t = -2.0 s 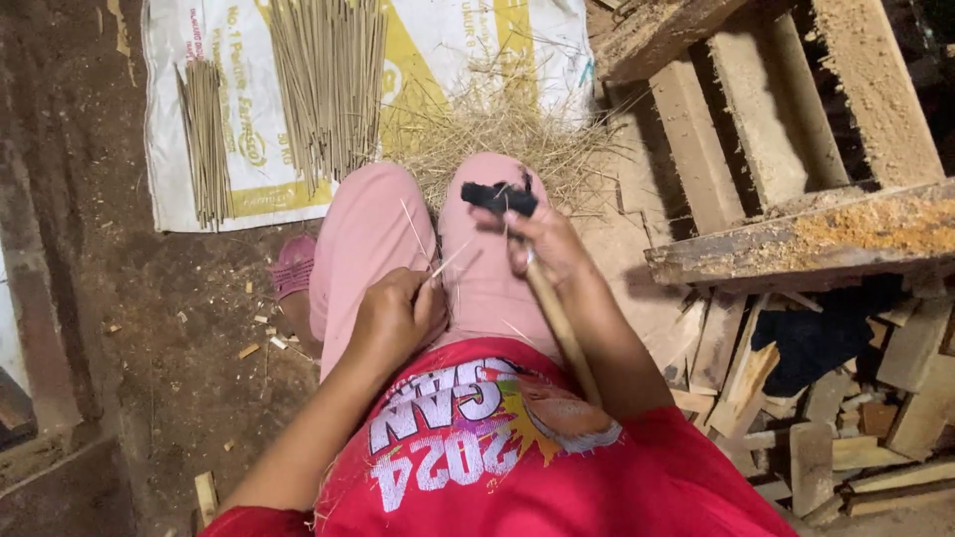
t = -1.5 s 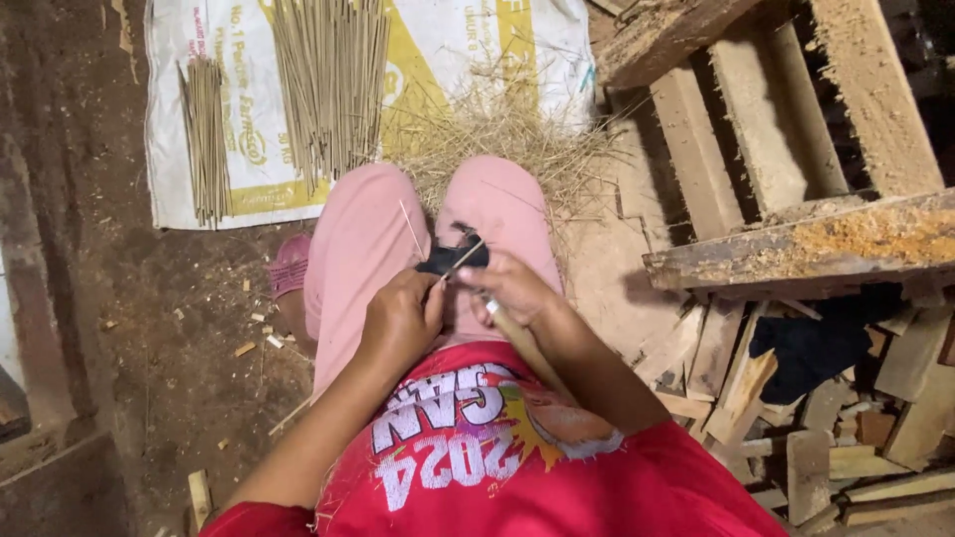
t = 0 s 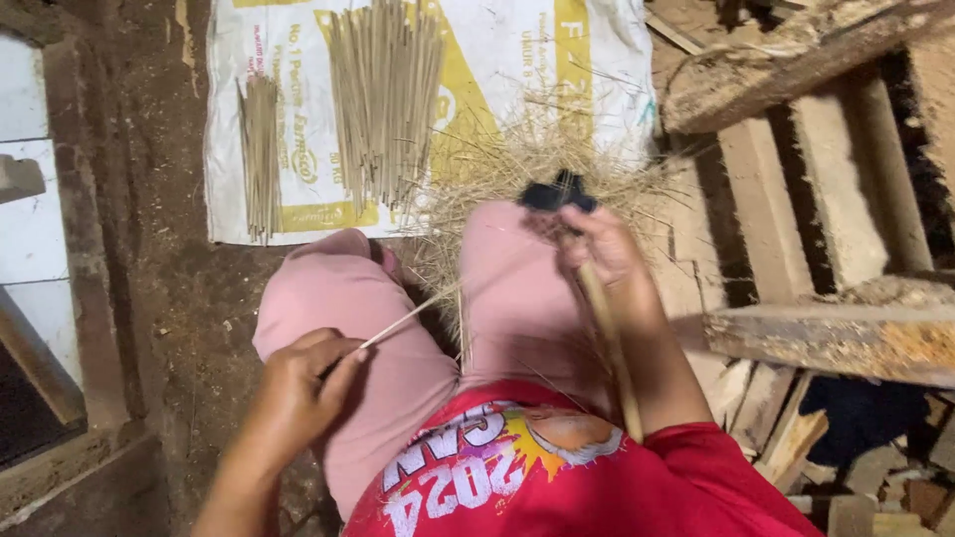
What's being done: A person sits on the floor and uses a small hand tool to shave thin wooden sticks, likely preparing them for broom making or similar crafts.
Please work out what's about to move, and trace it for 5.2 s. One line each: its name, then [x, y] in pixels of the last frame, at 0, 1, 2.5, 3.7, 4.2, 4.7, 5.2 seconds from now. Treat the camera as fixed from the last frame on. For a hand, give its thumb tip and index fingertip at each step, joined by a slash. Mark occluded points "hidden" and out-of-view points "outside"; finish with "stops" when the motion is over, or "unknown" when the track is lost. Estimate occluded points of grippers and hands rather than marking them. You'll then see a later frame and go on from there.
knife with long wooden handle: [603, 316] [412, 250] [634, 337] [593, 324] [600, 338] [596, 345] [594, 351]
thin wooden stick: hidden hidden hidden [504, 238] [512, 245] [513, 257] [520, 254]
left hand: [357, 359]/[365, 353] [276, 213]/[264, 204] [390, 169]/[378, 166] [438, 308]/[445, 304] [447, 311]/[454, 312] [452, 316]/[454, 314] [454, 317]/[454, 315]
right hand: [572, 212]/[580, 219] [332, 197]/[337, 198] [621, 245]/[614, 242] [525, 225]/[533, 204] [529, 254]/[533, 209] [535, 244]/[536, 225] [535, 253]/[531, 220]

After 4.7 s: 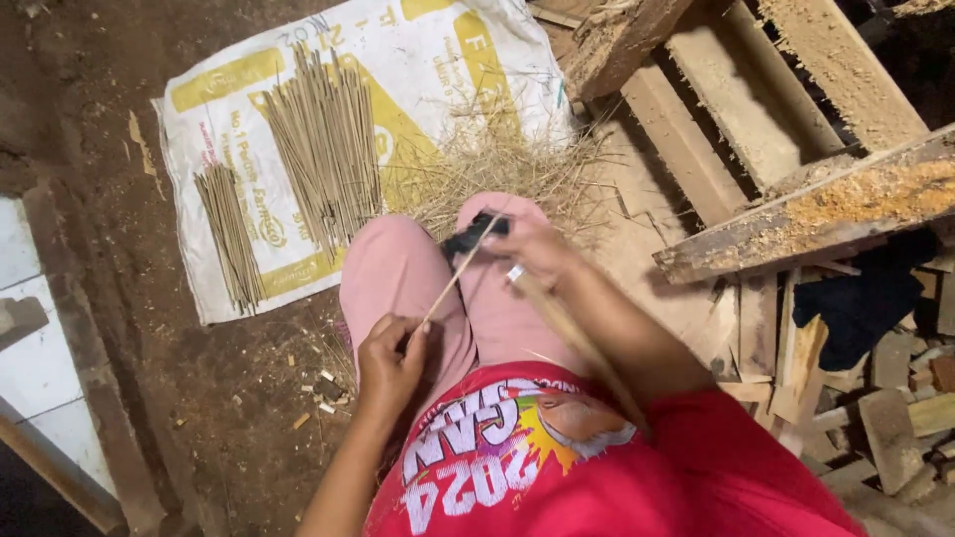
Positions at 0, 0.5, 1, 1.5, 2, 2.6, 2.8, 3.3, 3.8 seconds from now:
knife with long wooden handle: [560, 321] [561, 327] [545, 342] [541, 346] [582, 310] [593, 294] [533, 351] [552, 326] [546, 329]
thin wooden stick: [464, 263] [471, 259] [480, 251] [471, 247] [477, 251] [470, 255] [479, 245] [457, 275] [439, 310]
left hand: [424, 331]/[425, 328] [426, 331]/[426, 329] [435, 317]/[434, 319] [434, 308]/[432, 312] [427, 324]/[424, 325] [423, 321]/[420, 323] [435, 303]/[433, 308] [435, 325]/[420, 302] [439, 318]/[440, 319]
right hand: [478, 245]/[476, 229] [481, 254]/[473, 226] [472, 273]/[467, 270] [459, 282]/[455, 272] [497, 218]/[494, 189] [531, 194]/[528, 181] [457, 290]/[449, 278] [478, 251]/[478, 240] [474, 257]/[472, 252]

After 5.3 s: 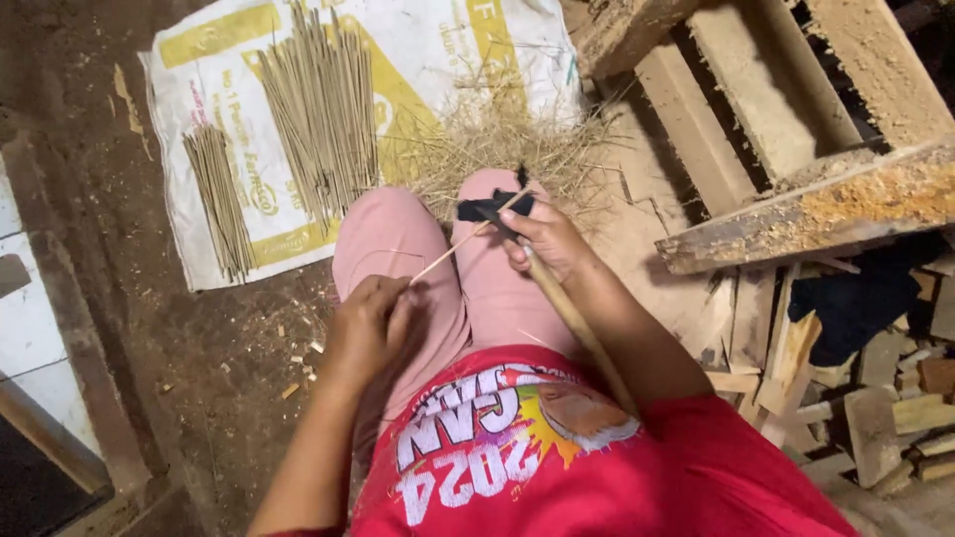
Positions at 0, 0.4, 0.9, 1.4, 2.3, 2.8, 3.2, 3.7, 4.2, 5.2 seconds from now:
knife with long wooden handle: [566, 307] [571, 293] [584, 285] [587, 284] [541, 341] [542, 346] [545, 337] [532, 350] [525, 342] [546, 327]
thin wooden stick: [469, 237] [462, 243] [471, 245] [471, 245] [481, 241] [476, 249] [475, 244] [476, 249] [427, 303] [424, 305]
left hand: [412, 302]/[412, 288] [410, 307]/[410, 302] [418, 311]/[420, 307] [419, 311]/[420, 309] [437, 309]/[443, 300] [432, 313]/[438, 306] [434, 313]/[447, 300] [431, 321]/[450, 312] [431, 301]/[438, 296] [432, 305]/[429, 307]
right hand: [504, 209]/[499, 205] [508, 197]/[510, 193] [529, 180]/[534, 180] [533, 175]/[535, 172] [462, 272]/[465, 270] [460, 279]/[464, 274] [472, 259]/[474, 263] [459, 294]/[455, 291] [448, 282]/[444, 276] [472, 250]/[477, 246]

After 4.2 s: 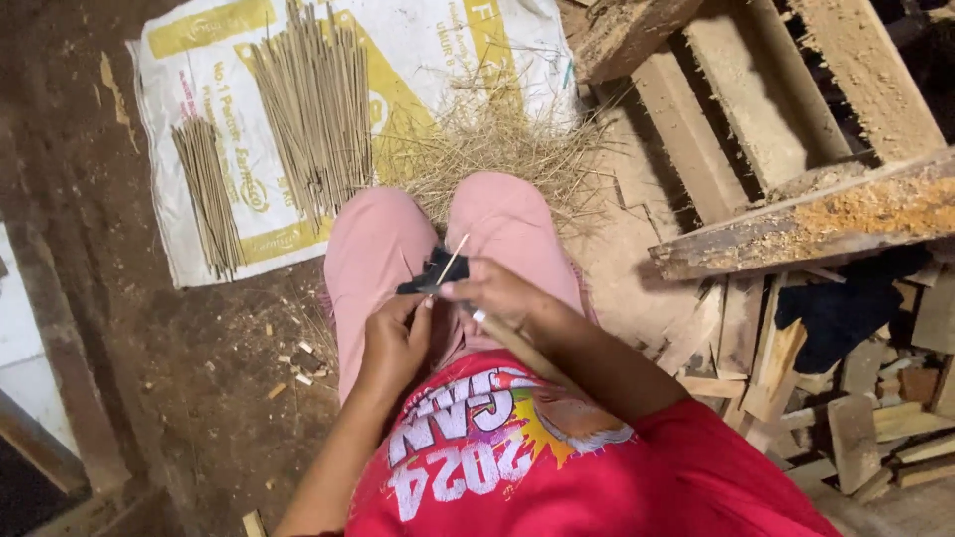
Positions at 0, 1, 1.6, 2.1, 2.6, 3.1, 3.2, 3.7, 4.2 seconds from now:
knife with long wooden handle: [521, 348] [542, 333] [578, 310] [530, 330] [579, 274] [398, 234] [366, 241] [360, 265] [509, 216]
thin wooden stick: [422, 307] [420, 309] [471, 254] [451, 245] [385, 310] [234, 194] [234, 190] hidden hidden
left hand: [427, 305]/[434, 300] [428, 309]/[425, 311] [410, 325]/[412, 318] [400, 324]/[403, 320] [318, 389]/[327, 382] [215, 280]/[214, 276] [234, 275]/[237, 272] [245, 269]/[251, 280] [312, 217]/[305, 216]
right hand: [444, 286]/[440, 280] [469, 254]/[474, 250] [509, 207]/[511, 195] [459, 265]/[453, 258] [548, 160]/[541, 169] [289, 156]/[290, 154] [263, 180]/[267, 179] [279, 219]/[283, 218] [464, 144]/[460, 142]

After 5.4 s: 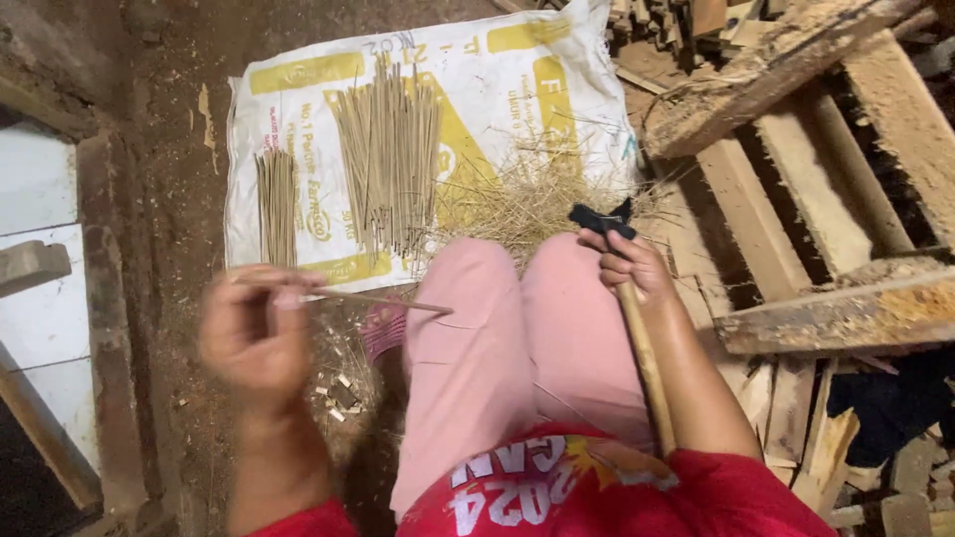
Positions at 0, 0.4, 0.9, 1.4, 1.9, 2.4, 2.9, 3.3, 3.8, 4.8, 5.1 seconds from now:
knife with long wooden handle: [639, 340] [630, 344] [657, 343] [601, 361] [573, 389] [561, 394] [604, 388] [662, 322] [653, 341] [653, 349] [588, 395]
thin wooden stick: [351, 295] [547, 241] [577, 228] [531, 272] [540, 264] [537, 272] [539, 277] [544, 274] [546, 290] [541, 290] [543, 280]
left hand: [297, 280]/[289, 279] [473, 303]/[484, 298] [497, 299]/[502, 291] [476, 338]/[474, 332] [486, 339]/[488, 335] [483, 344]/[487, 348] [486, 350]/[493, 345] [479, 358]/[487, 357] [486, 362]/[498, 373] [485, 364]/[488, 363] [496, 342]/[491, 341]
right hand: [616, 235]/[608, 229] [590, 235]/[580, 223] [620, 230]/[605, 211] [539, 278]/[531, 263] [503, 320]/[498, 310] [492, 328]/[490, 326] [536, 300]/[559, 229] [641, 195]/[642, 193] [604, 229]/[602, 229] [592, 245]/[591, 241] [520, 325]/[515, 316]

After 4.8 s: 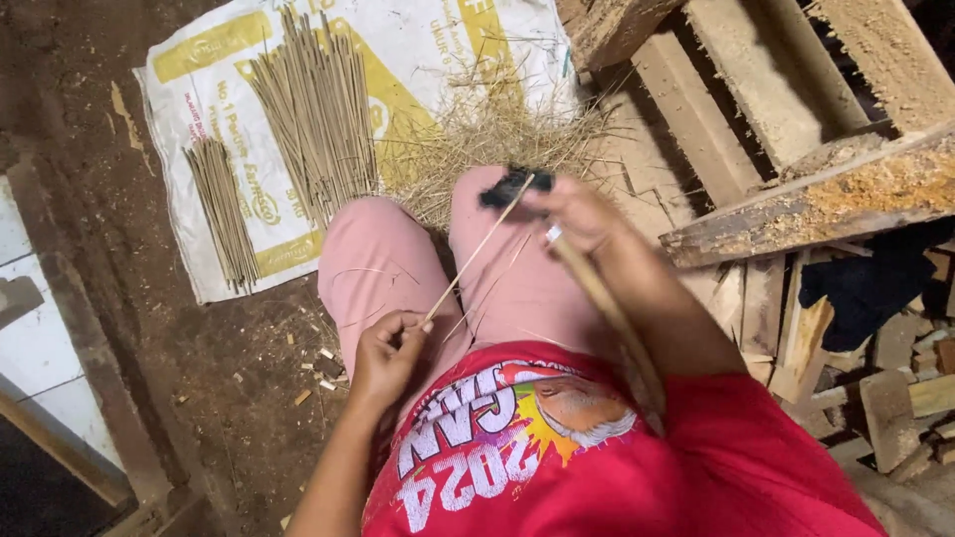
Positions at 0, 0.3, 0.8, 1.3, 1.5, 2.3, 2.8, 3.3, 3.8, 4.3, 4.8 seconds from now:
knife with long wooden handle: [595, 289] [537, 345] [534, 344] [530, 339] [581, 299] [536, 332] [541, 323] [536, 351] [571, 312] [525, 326] [525, 341]
thin wooden stick: [479, 248] [481, 237] [475, 239] [472, 234] [467, 254] [424, 314] [427, 319] [433, 326] [216, 318] [380, 317] [458, 246]
left hand: [433, 331]/[436, 330] [442, 307]/[437, 307] [439, 306]/[434, 311] [431, 296]/[428, 301] [418, 324]/[414, 328] [428, 316]/[430, 308] [431, 320]/[433, 322] [439, 320]/[446, 325] [189, 329]/[214, 299] [394, 310]/[403, 295] [420, 308]/[416, 305]
right hand: [519, 192]/[518, 188] [461, 286]/[456, 279] [459, 290]/[452, 279] [451, 281]/[441, 269] [511, 213]/[505, 206] [447, 266]/[444, 255] [462, 253]/[462, 245] [458, 310]/[456, 302] [519, 229]/[516, 221] [459, 246]/[454, 242] [449, 273]/[446, 260]

